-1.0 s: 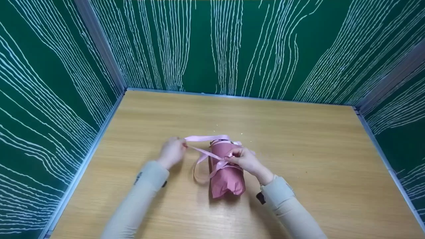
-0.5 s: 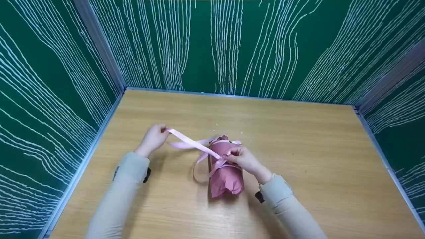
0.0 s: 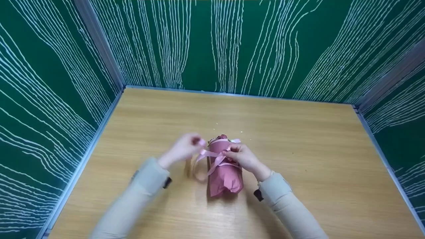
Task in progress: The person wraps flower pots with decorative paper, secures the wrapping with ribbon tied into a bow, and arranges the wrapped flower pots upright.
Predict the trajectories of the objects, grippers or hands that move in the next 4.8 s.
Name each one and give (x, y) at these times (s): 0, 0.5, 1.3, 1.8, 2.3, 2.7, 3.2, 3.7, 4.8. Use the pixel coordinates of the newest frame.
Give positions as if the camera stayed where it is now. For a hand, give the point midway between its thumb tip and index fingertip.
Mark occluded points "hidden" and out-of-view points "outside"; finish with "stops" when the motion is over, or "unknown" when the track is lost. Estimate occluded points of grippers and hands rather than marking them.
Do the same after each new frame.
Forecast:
pink satin ribbon: (216, 157) (218, 162) (222, 164) (223, 163) (223, 164) (224, 162) (224, 164) (224, 164) (224, 158)
left hand: (214, 144) (252, 182) (233, 149) (233, 152) (230, 155) (231, 154) (232, 154) (232, 154) (224, 152)
right hand: (233, 154) (233, 151) (233, 152) (233, 151) (233, 149) (237, 151) (235, 164) (231, 165) (243, 156)

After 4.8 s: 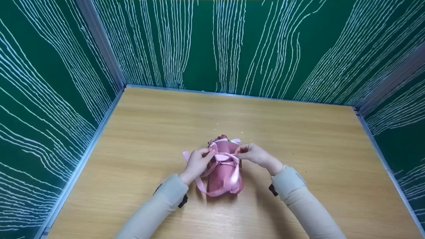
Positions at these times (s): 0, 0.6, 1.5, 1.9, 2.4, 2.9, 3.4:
left hand: (224, 152) (218, 154) (214, 152) (213, 151) (212, 152) (211, 145) unknown
right hand: (243, 157) (255, 154) (276, 157) (282, 162) (284, 165) (276, 145) unknown

